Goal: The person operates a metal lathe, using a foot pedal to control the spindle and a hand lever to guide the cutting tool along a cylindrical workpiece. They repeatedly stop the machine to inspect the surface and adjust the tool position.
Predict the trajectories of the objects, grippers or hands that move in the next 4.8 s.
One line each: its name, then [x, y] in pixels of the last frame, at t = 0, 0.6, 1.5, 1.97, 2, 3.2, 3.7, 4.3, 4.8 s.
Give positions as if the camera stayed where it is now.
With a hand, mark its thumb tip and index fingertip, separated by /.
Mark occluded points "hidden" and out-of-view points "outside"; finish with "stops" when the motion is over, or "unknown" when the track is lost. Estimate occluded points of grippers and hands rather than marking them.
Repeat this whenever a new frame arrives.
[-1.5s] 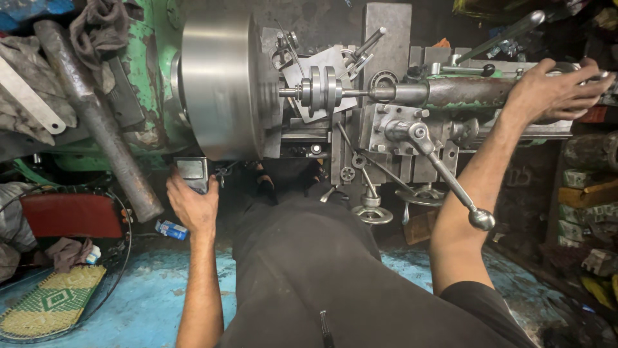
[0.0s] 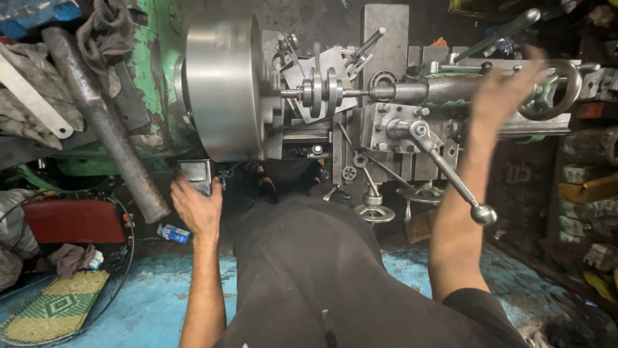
small locking lever with black knob: [465, 69] [467, 69] [468, 75] [468, 77] [468, 76] [467, 76] [468, 78] stops
left hand: [217, 178]/[175, 170] [207, 183]/[189, 175] [212, 190]/[179, 171] [212, 188]/[183, 172] [212, 188]/[184, 172] [258, 181]/[245, 173] [267, 156]/[256, 147] [269, 167]/[263, 160] [176, 192]/[168, 194]
right hand: [503, 70]/[518, 47] [492, 67]/[492, 57] [495, 75]/[489, 70] [498, 76]/[489, 71] [498, 76]/[489, 71] [495, 77]/[490, 69] [501, 78]/[489, 68] [504, 82]/[489, 73] [505, 85]/[492, 76]

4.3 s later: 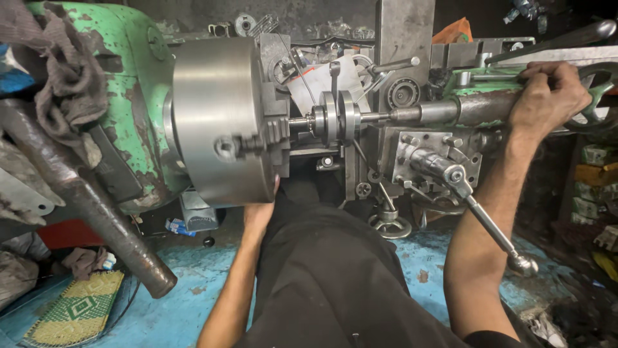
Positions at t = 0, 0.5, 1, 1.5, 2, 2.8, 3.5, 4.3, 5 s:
left hand: [276, 180]/[269, 171] [180, 214]/[171, 213] [217, 215]/[181, 195] [222, 217]/[188, 195] [222, 207]/[175, 201] [265, 192]/[244, 188] [275, 196]/[269, 193] [264, 196]/[256, 188] [257, 223]/[259, 222]
right hand: [544, 85]/[526, 74] [543, 87]/[528, 76] [544, 86]/[530, 73] [545, 85]/[530, 71] [544, 85]/[528, 72] [533, 79]/[516, 71] [545, 86]/[528, 75] stops

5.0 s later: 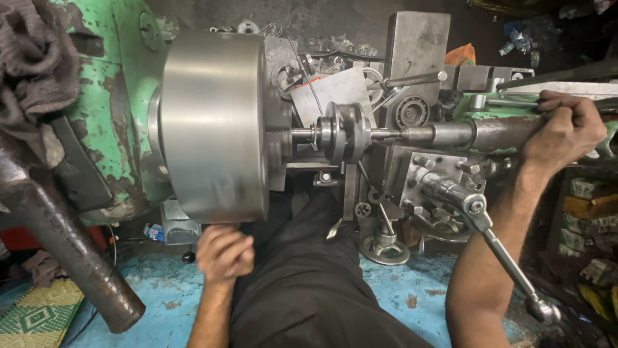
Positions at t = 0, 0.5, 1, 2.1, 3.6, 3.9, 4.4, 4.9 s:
blue-headed hammer with metal handle: [34, 198] [34, 198] [34, 198] [34, 198] [34, 198] [34, 198] [34, 198] outside
round steel lathe chuck: [217, 126] [217, 127] [217, 126] [216, 127] [221, 127] [219, 134] [225, 143] [228, 151]
left hand: [246, 240]/[248, 239] [212, 163]/[215, 124] [203, 144]/[188, 82] [199, 150]/[195, 96] [190, 170]/[183, 163] [176, 145]/[176, 134] [178, 196]/[174, 179] [153, 257]/[145, 222]
right hand: [560, 119]/[543, 106] [566, 119]/[552, 105] [565, 122]/[553, 114] [567, 122]/[553, 116] [555, 111]/[535, 104] [550, 107]/[531, 107] [561, 113]/[610, 78] [395, 335]/[372, 308]

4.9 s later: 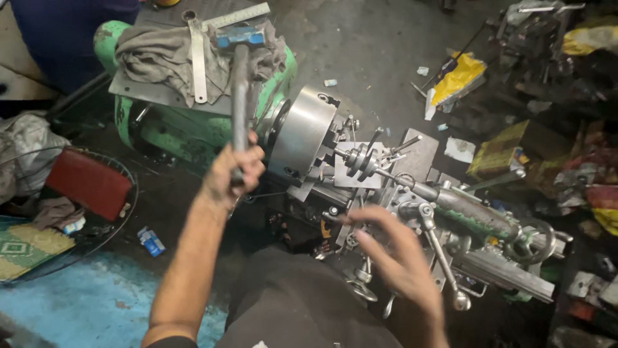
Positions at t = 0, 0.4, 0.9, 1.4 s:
blue-headed hammer with metal handle: [239, 92] [408, 177] [528, 239] [390, 157]
flat silver wrench: [198, 58] [198, 58] [188, 50] [347, 181]
left hand: [250, 154]/[250, 143] [267, 158]/[271, 137] [186, 78]/[178, 80] [344, 201]/[347, 207]
right hand: [363, 237]/[355, 218] [410, 185]/[388, 180] [494, 251]/[491, 227] [393, 177]/[401, 171]

